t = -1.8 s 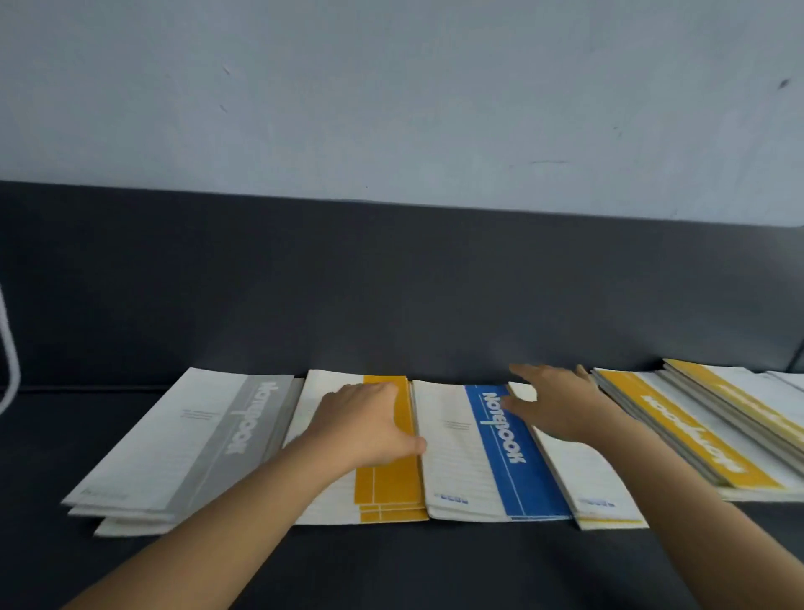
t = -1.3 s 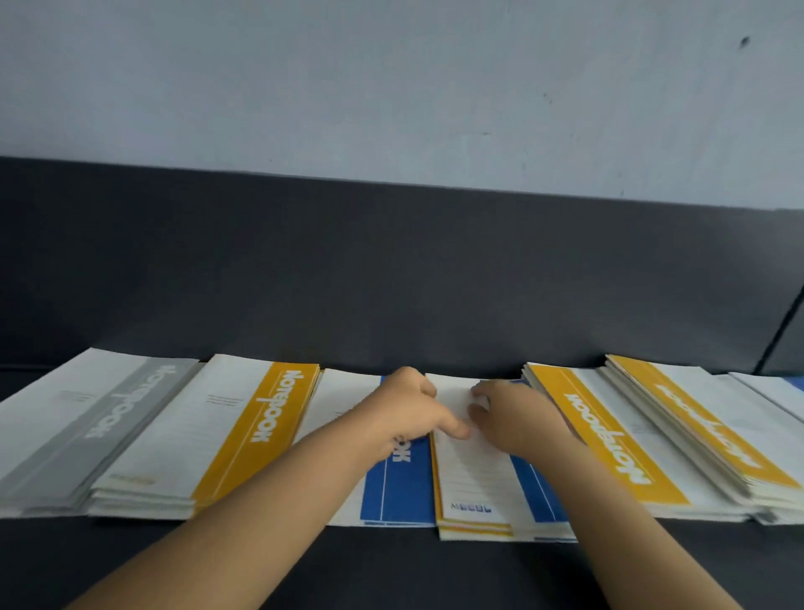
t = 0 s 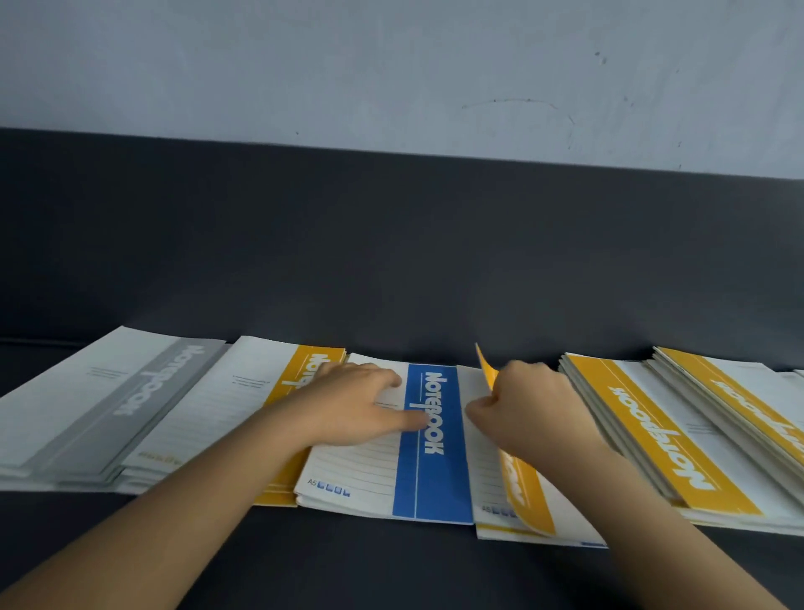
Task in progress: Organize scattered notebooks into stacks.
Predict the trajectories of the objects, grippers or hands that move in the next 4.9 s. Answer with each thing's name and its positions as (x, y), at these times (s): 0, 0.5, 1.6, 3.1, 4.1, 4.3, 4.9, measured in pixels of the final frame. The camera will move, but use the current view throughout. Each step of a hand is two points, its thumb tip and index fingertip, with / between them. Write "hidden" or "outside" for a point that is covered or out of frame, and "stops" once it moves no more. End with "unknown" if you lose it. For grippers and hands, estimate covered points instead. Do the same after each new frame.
blue and white notebook: (392, 447) (348, 461) (348, 461) hidden hidden hidden hidden
yellow and white notebook: (528, 459) (310, 378) (229, 418) (229, 418) hidden hidden hidden
blue and white notebook: hidden (550, 452) (550, 452) (391, 432) (403, 443) stops
yellow and white notebook: hidden hidden hidden (554, 508) (200, 403) (198, 428) (209, 420)
left hand: (436, 410)/(405, 374) (282, 265)/(303, 336) (363, 409)/(368, 374) (390, 415)/(353, 375) (219, 383)/(238, 368) (208, 396)/(221, 379) (304, 440)/(318, 370)
right hand: (487, 391)/(512, 409) (291, 383)/(305, 400) (474, 394)/(503, 378) (460, 445)/(496, 445) (314, 373)/(284, 371) (325, 385)/(304, 377) (462, 420)/(520, 408)

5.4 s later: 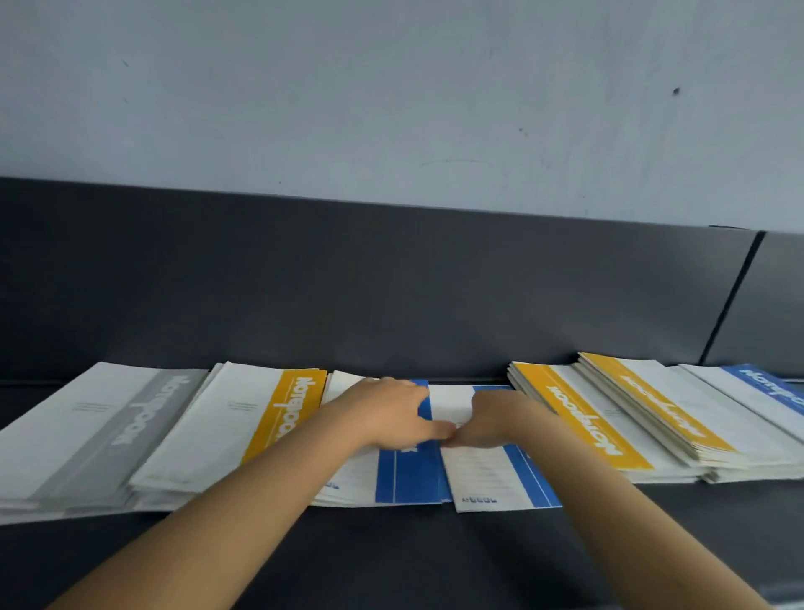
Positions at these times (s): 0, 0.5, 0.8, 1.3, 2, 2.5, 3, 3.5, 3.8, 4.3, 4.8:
blue and white notebook: (492, 450) (377, 441) (376, 441) (358, 460) hidden hidden hidden hidden hidden hidden hidden
blue and white notebook: hidden (488, 454) (512, 451) (422, 437) (386, 440) hidden hidden hidden hidden hidden hidden
stack of blue and white notebooks: (387, 455) (387, 455) (368, 451) (372, 458) (379, 445) (431, 364) (440, 409) (457, 430) stops
stack of yellow and white notebooks: (236, 434) (236, 434) (236, 434) (236, 434) (236, 434) (236, 434) (236, 434) (244, 439) (234, 432) (239, 424) (227, 356)
left hand: (456, 423)/(423, 402) (412, 443)/(398, 393) (372, 449)/(354, 380) (363, 393)/(354, 388) (377, 409)/(358, 394) (427, 351)/(411, 330) (415, 382)/(391, 365) (283, 379)/(247, 356) (240, 414)/(225, 402) (253, 403)/(228, 373) (273, 337)/(259, 310)
right hand: (431, 438)/(468, 411) (429, 438)/(464, 425) (452, 390)/(480, 402) (372, 382)/(402, 408) (403, 411)/(404, 405) (446, 315)/(460, 302) (431, 380)/(445, 370) (419, 372)/(438, 345) (279, 371)/(318, 369) (291, 384)/(292, 385) (306, 316)/(314, 300)

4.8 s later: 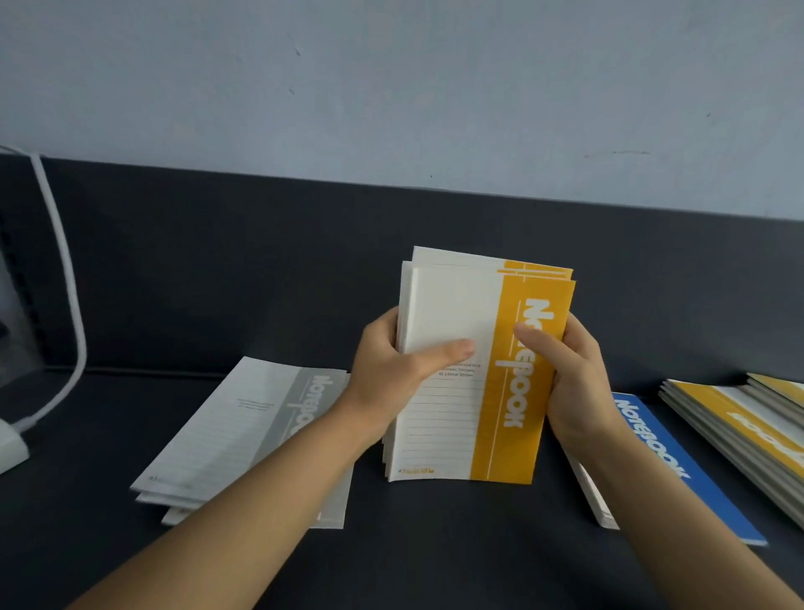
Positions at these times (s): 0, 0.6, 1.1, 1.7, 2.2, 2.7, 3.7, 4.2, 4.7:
stack of yellow and white notebooks: (475, 371) (503, 411) (512, 444) (511, 452) stops
stack of gray and white notebooks: (251, 438) (251, 438) (251, 438) (269, 438) (320, 396) (350, 396) (336, 434) stops
yellow and white notebook: (751, 430) (751, 430) (751, 430) (751, 430) (751, 430) (751, 430) (761, 455) (727, 462) (553, 398)
left hand: (472, 347)/(452, 315) (474, 377)/(452, 356) (487, 410)/(474, 405) (276, 396)/(246, 395) (313, 368)/(308, 336) (340, 365)/(329, 342) (746, 456)/(667, 406) (715, 432)/(742, 419) (573, 368)/(549, 353)
right hand: (517, 326)/(510, 306) (509, 344)/(529, 335) (509, 400)/(530, 397) (325, 388)/(349, 379) (351, 364)/(369, 355) (370, 351)/(400, 333) (754, 456)/(785, 451) (762, 436)/(796, 465) (652, 381)/(635, 355)

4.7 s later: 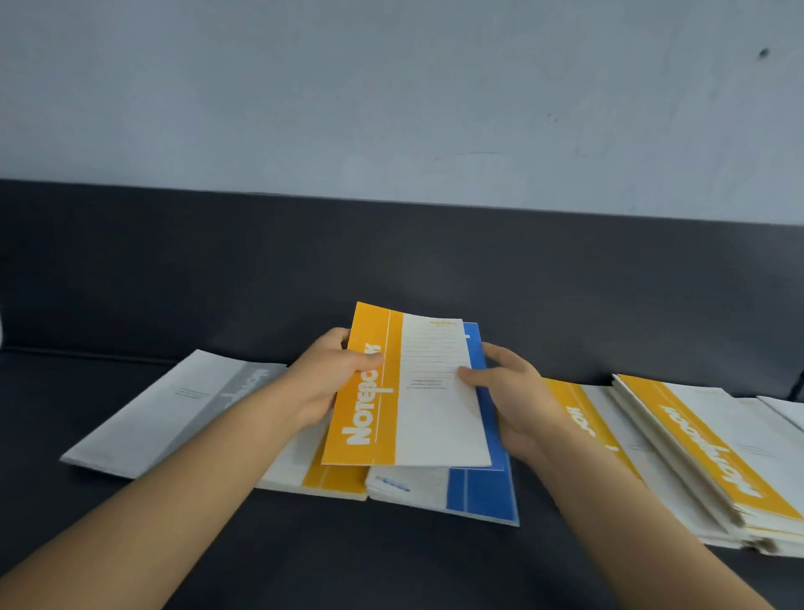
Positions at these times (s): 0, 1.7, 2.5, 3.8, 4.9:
yellow and white notebook: (408, 387) (315, 440) (314, 421) (311, 440) (311, 440)
blue and white notebook: (484, 396) (434, 363) (425, 379) (441, 448) (441, 448)
yellow and white notebook: (722, 440) (722, 440) (722, 440) (722, 440) (618, 410)
left hand: (386, 356)/(378, 343) (338, 472)/(337, 392) (285, 496)/(365, 391) (459, 480)/(463, 400) (601, 375)/(588, 344)
right hand: (457, 371)/(462, 347) (479, 307)/(461, 345) (458, 339)/(445, 341) (494, 403)/(510, 379) (685, 397)/(688, 363)

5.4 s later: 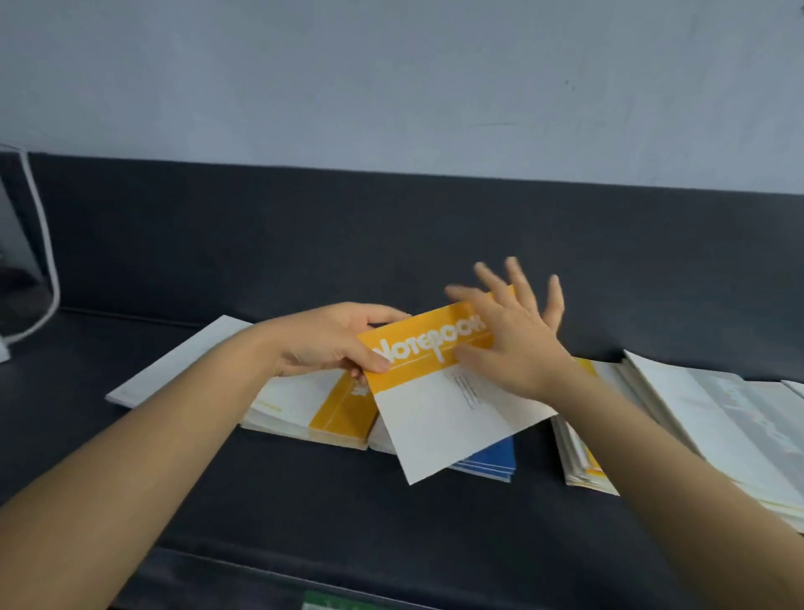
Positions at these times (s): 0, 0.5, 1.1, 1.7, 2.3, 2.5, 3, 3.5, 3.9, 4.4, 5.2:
yellow and white notebook: (452, 387) (348, 337) (332, 384) stops
gray and white notebook: (729, 425) (729, 425) (729, 425) (745, 427) (671, 364) (472, 347) (216, 358) (232, 366) stops
yellow and white notebook: hidden hidden hidden hidden (726, 433) (726, 433) (726, 433) (726, 433) (726, 433) (734, 432) (626, 443)
left hand: (392, 370)/(422, 330) (289, 313)/(301, 298) (348, 359)/(341, 315) (716, 412)/(665, 390) (622, 364)/(622, 314) (441, 356)/(435, 305) (207, 363)/(206, 324) (255, 328)/(254, 307) (537, 392)/(495, 350) (764, 435)/(688, 381) (583, 332)/(552, 275)
right hand: (451, 338)/(447, 283) (372, 318)/(378, 317) (380, 346)/(393, 338) (750, 417)/(758, 431) (671, 347)/(690, 321) (476, 340)/(501, 304) (214, 354)/(240, 343) (282, 338)/(308, 325) (587, 396)/(593, 372) (776, 434)/(770, 409) (631, 404)/(599, 349)

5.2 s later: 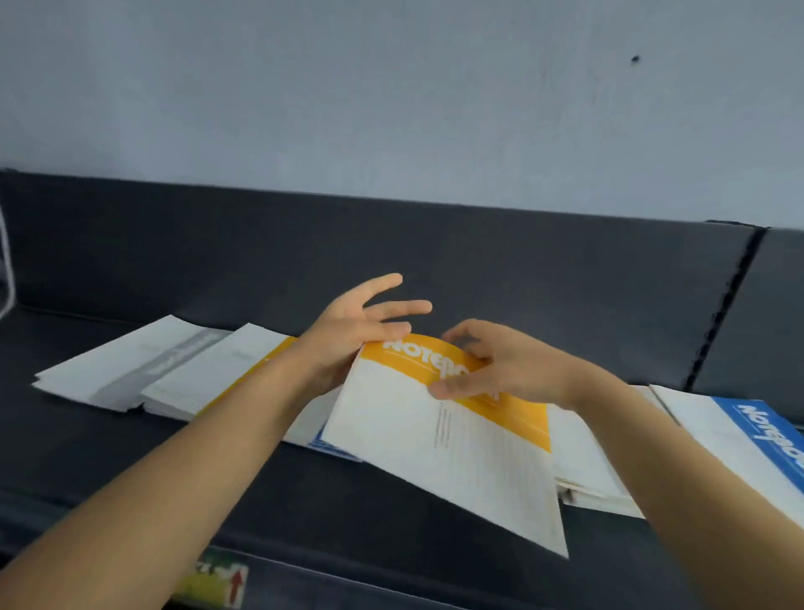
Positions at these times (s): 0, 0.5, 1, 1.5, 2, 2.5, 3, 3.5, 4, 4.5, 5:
yellow and white notebook: (446, 428) (192, 362) (224, 354) (251, 376) stops
gray and white notebook: hidden (360, 360) (360, 360) (360, 360) (600, 423) (583, 421) (416, 325) (120, 317) (118, 350) (101, 344) hidden
left hand: (409, 331)/(405, 283) (129, 288)/(165, 299) (186, 362)/(199, 322) (345, 341)/(340, 314) (597, 427)/(555, 385) (563, 433)/(520, 372) (410, 318)/(407, 283) (169, 326)/(179, 308) (152, 354)/(169, 327) (230, 334)/(255, 298) (552, 399)/(511, 369)
right hand: (424, 390)/(430, 347) (212, 325)/(221, 323) (232, 334)/(269, 314) (373, 355)/(392, 338) (581, 425)/(615, 426) (576, 416)/(602, 404) (460, 345)/(483, 326) (171, 331)/(187, 334) (155, 356)/(197, 344) (285, 343)/(317, 317) (559, 383)/(581, 371)

